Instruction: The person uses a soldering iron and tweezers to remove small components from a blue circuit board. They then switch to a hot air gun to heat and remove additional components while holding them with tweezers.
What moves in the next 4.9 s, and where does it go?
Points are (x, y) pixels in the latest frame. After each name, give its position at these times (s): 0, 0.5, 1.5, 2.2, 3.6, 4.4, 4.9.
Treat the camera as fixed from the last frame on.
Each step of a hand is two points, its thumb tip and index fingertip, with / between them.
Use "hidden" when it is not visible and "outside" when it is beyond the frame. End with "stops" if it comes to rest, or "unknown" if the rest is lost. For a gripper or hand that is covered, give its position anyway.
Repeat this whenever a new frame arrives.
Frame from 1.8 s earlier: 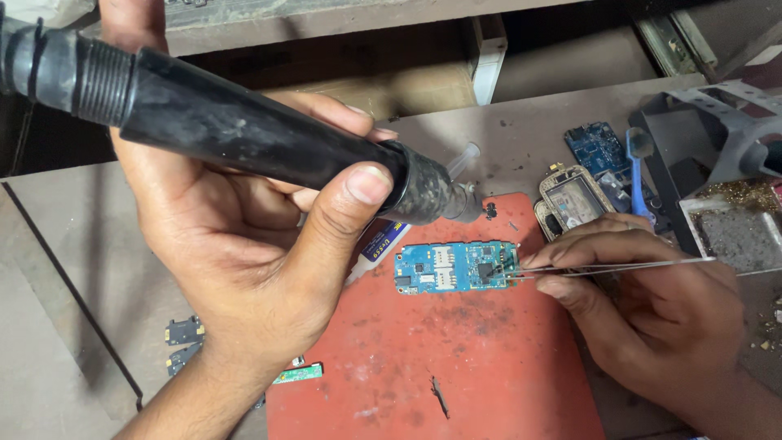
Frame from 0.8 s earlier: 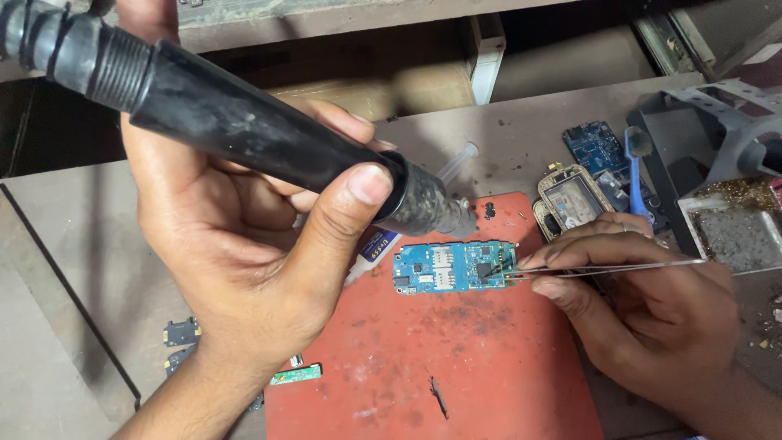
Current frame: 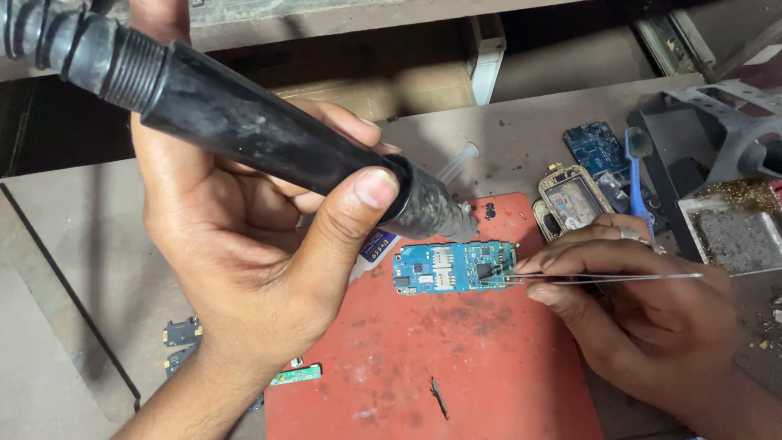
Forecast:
black hot air gun: (271, 134) (271, 135) (284, 145) (318, 165) (330, 164) (321, 157) (324, 159)
left hand: (374, 162)/(176, 19) (372, 164)/(164, 17) (387, 175)/(193, 19) (416, 210)/(261, 41) (414, 209)/(285, 43) (414, 203)/(265, 29) (412, 208)/(271, 42)

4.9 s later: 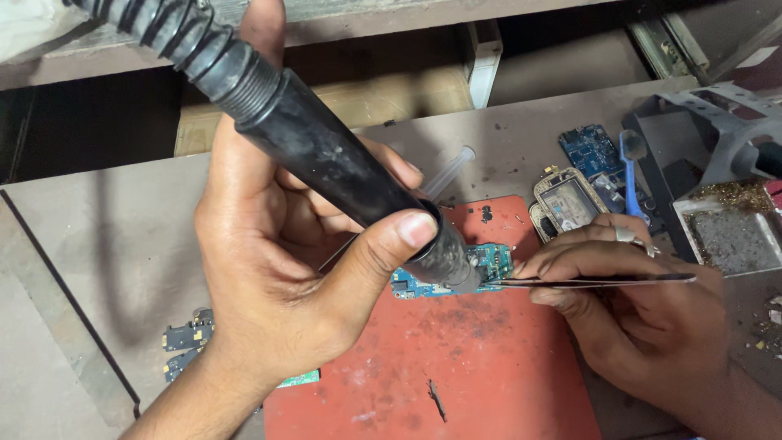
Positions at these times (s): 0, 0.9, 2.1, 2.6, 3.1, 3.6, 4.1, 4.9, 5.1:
left hand: (414, 210)/(275, 44) (410, 198)/(254, 31) (415, 202)/(261, 28) (414, 201)/(264, 31) (417, 202)/(263, 27) (420, 204)/(264, 30) (413, 201)/(268, 39) (415, 202)/(295, 46) (413, 203)/(287, 43)

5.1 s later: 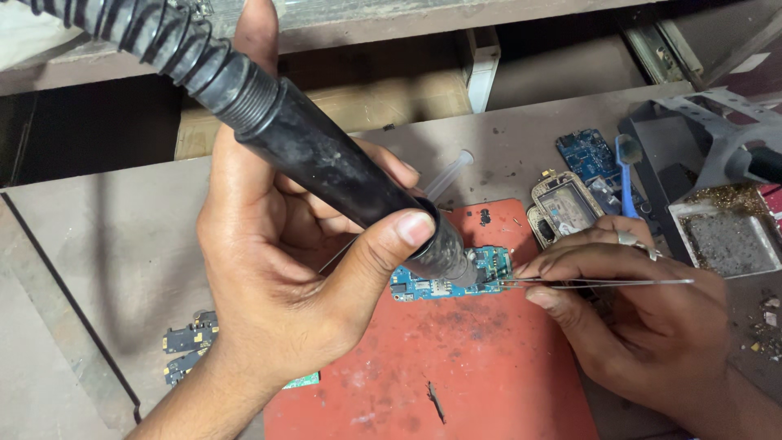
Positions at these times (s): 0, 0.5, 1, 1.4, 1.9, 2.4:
left hand: (415, 205)/(291, 47) (415, 206)/(291, 48) (416, 205)/(289, 42) (412, 206)/(261, 41) (412, 208)/(269, 44) (411, 209)/(285, 50)

